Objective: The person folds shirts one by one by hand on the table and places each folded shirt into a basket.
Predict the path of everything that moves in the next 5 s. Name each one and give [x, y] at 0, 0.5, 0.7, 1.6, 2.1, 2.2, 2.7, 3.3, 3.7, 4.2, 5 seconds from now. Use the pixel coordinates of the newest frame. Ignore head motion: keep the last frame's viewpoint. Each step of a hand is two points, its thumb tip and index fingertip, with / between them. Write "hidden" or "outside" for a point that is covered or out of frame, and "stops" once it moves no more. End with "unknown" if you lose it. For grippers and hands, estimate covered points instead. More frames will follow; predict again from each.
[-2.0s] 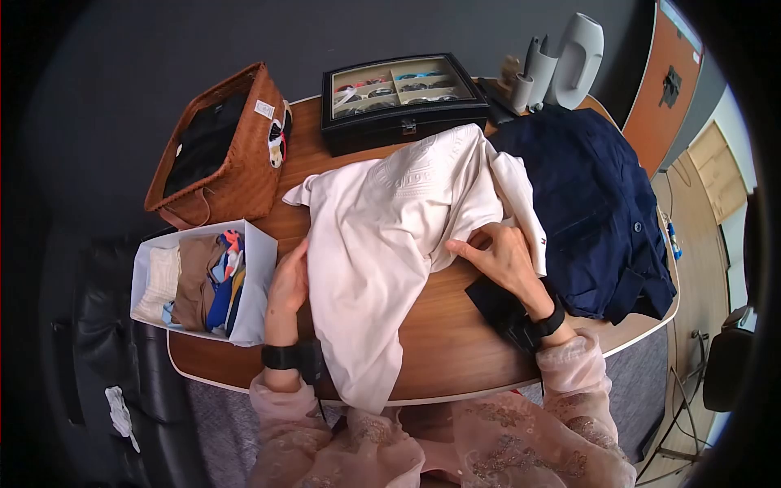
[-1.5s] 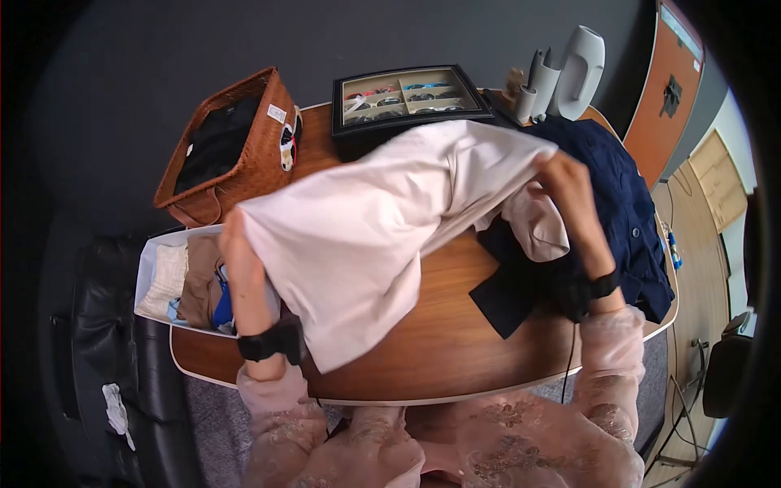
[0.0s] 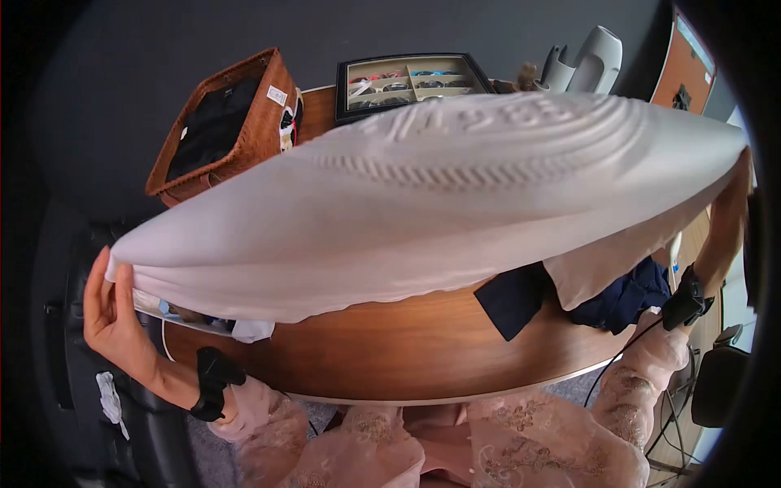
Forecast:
white embossed T-shirt: [433, 195] [438, 99] [419, 8] [440, 234] [437, 233] [440, 232] [437, 261] [410, 259] [411, 259] [383, 245] [406, 253]
left hand: [121, 264]/[106, 245] [120, 65]/[113, 65] [70, 81]/[66, 79] [289, 319]/[287, 310] [510, 298]/[521, 267] [504, 298]/[515, 270] [483, 352]/[497, 341] [481, 350]/[495, 339] [478, 352]/[494, 337] [300, 372]/[310, 335] [491, 363]/[510, 351]

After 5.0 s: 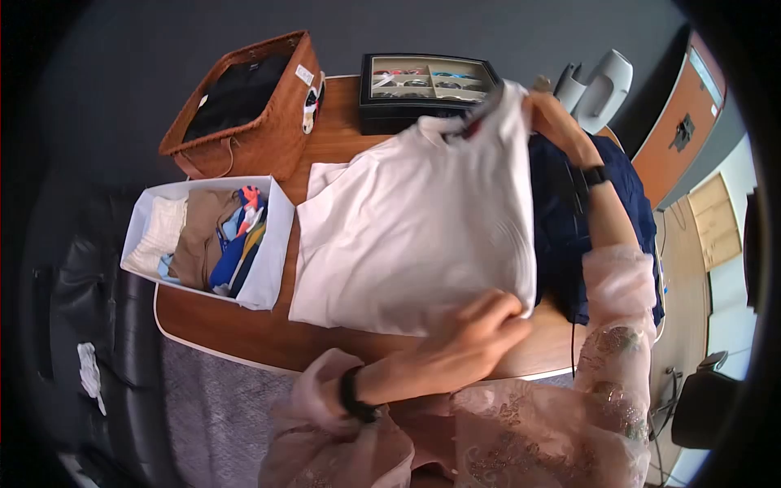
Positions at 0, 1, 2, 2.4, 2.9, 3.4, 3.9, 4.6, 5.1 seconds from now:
white embossed T-shirt: [421, 232] [418, 238] [470, 233] [494, 238] [459, 241] [461, 238] [462, 240] [420, 234] [416, 245]
left hand: [504, 336]/[522, 325] [423, 325]/[432, 288] [426, 323]/[445, 293] [432, 338]/[457, 322] [377, 297]/[372, 271] [416, 214]/[404, 202] [414, 218]/[416, 204] [361, 247]/[352, 231] [357, 255]/[352, 249]
right hand: [521, 103]/[513, 104] [415, 167]/[434, 144] [475, 102]/[470, 110] [486, 80]/[482, 98] [463, 137]/[465, 110] [519, 240]/[540, 207] [519, 238]/[542, 190] [489, 269]/[490, 255] [476, 264]/[488, 221]

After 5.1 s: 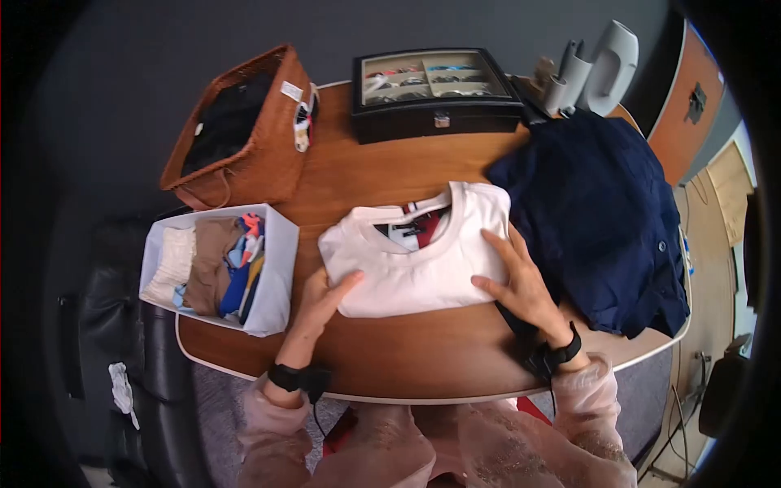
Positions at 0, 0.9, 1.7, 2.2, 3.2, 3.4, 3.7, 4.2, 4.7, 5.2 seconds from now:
white embossed T-shirt: [417, 262] [270, 74] [230, 109] [211, 83] [219, 127] [221, 128] [220, 122] [223, 112] [227, 106] [229, 104]
left hand: [359, 277]/[356, 269] [220, 51]/[230, 44] [203, 134]/[201, 130] [167, 79]/[167, 75] [163, 122]/[169, 123] [191, 127]/[191, 129] [182, 124]/[177, 117] [180, 115]/[165, 116] [231, 150]/[239, 123] [236, 146]/[231, 156]
right hand: [481, 279]/[493, 232] [507, 257]/[513, 229] [504, 264]/[509, 240] [503, 264]/[505, 246] [500, 255]/[500, 244] [499, 254]/[499, 245] [499, 255]/[499, 246] [500, 252]/[499, 245] [502, 255]/[502, 249] [505, 261]/[504, 257]

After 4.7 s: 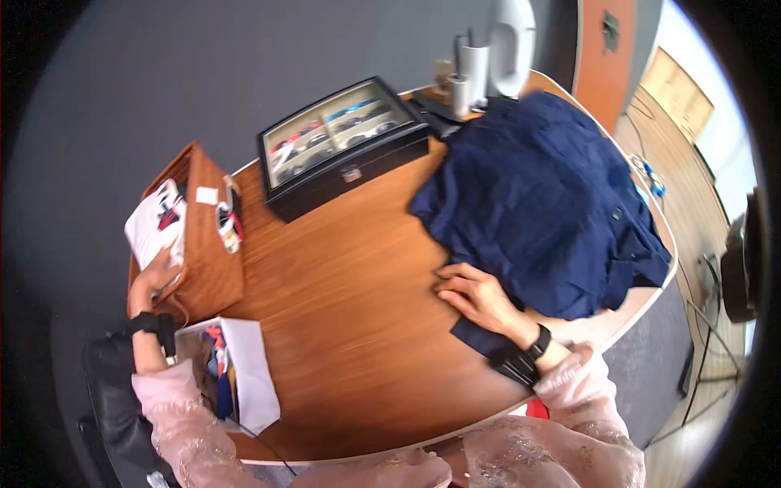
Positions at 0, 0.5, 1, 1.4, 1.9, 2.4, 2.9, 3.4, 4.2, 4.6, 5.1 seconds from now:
navy button-up shirt: [543, 201] [543, 201] [543, 201] [543, 201] [528, 206] [449, 239] [449, 239] [438, 234] [378, 288] [376, 300] [371, 299]
left hand: [177, 266]/[175, 237] [177, 266]/[177, 275] [358, 239]/[356, 226] [522, 306]/[540, 262] [413, 213]/[429, 189] [281, 293]/[271, 281] [310, 343]/[324, 351] [336, 375]/[365, 362] [214, 372]/[218, 359] [202, 391]/[205, 379] [201, 390]/[198, 377]
right hand: [445, 295]/[444, 289] [449, 300]/[449, 295] [447, 303]/[447, 295] [453, 315]/[445, 294] [449, 327]/[446, 311] [493, 344]/[482, 329] [439, 356]/[424, 339] [416, 334]/[402, 308] [420, 474]/[405, 464] [469, 279]/[455, 202] [451, 205]/[450, 180]

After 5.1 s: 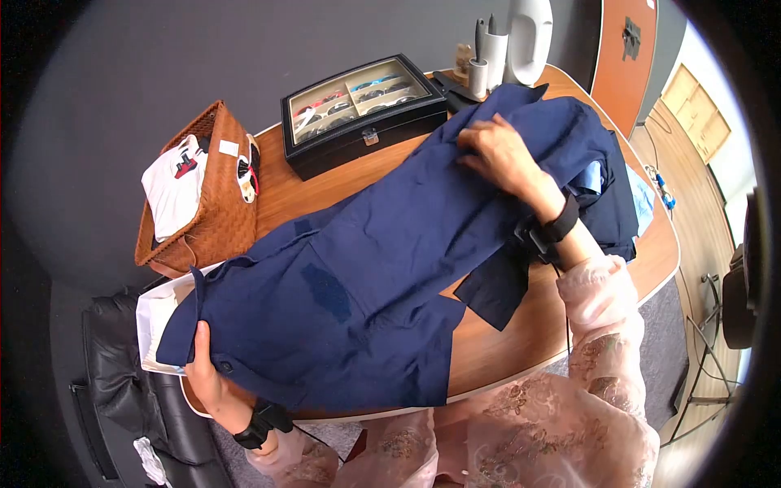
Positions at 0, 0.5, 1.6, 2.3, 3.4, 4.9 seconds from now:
navy button-up shirt: [378, 259] [342, 310] [300, 324] [372, 283] [369, 205] [377, 250]
left hand: [199, 323]/[198, 313] [196, 336]/[194, 328] [182, 349]/[178, 332] [207, 302]/[200, 292] [359, 285]/[353, 304] [269, 322]/[258, 298]
right hand: [463, 166]/[463, 142] [417, 398]/[416, 386] [348, 293]/[331, 280] [537, 114]/[528, 100] [459, 256]/[463, 233] [513, 190]/[519, 186]

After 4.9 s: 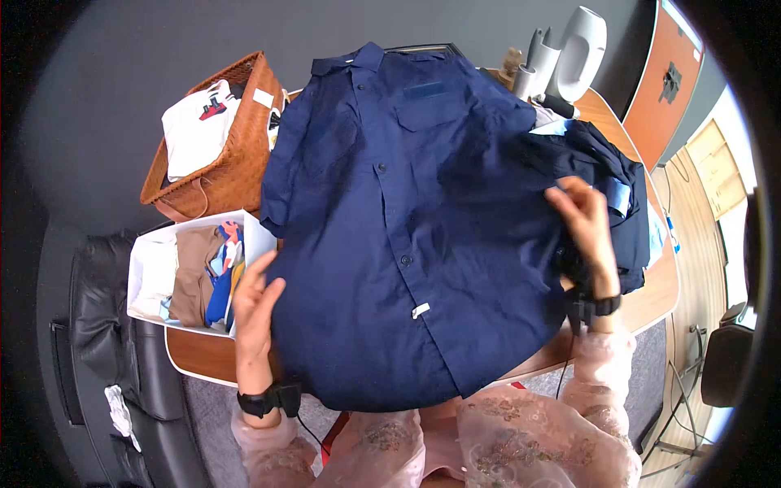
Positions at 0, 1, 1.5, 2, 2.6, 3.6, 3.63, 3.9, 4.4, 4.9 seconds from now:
navy button-up shirt: [409, 226] [439, 238] [434, 240] [435, 246] [428, 159] [425, 245] [424, 245] [427, 251] [420, 249] [413, 251]
left hand: [281, 282]/[273, 254] [305, 249]/[295, 239] [317, 238]/[325, 248] [197, 239]/[194, 226] [179, 90]/[169, 76] [279, 333]/[282, 327] [282, 338]/[285, 332] [313, 347]/[307, 333] [481, 298]/[481, 261] [464, 312]/[472, 280]
right hand: [552, 194]/[556, 192] [568, 205]/[567, 156] [543, 183]/[555, 183] [683, 152]/[670, 145] [627, 25]/[610, 26] [588, 213]/[607, 235] [586, 214]/[607, 236] [572, 242]/[582, 249] [574, 226]/[586, 233] [474, 167]/[469, 131]

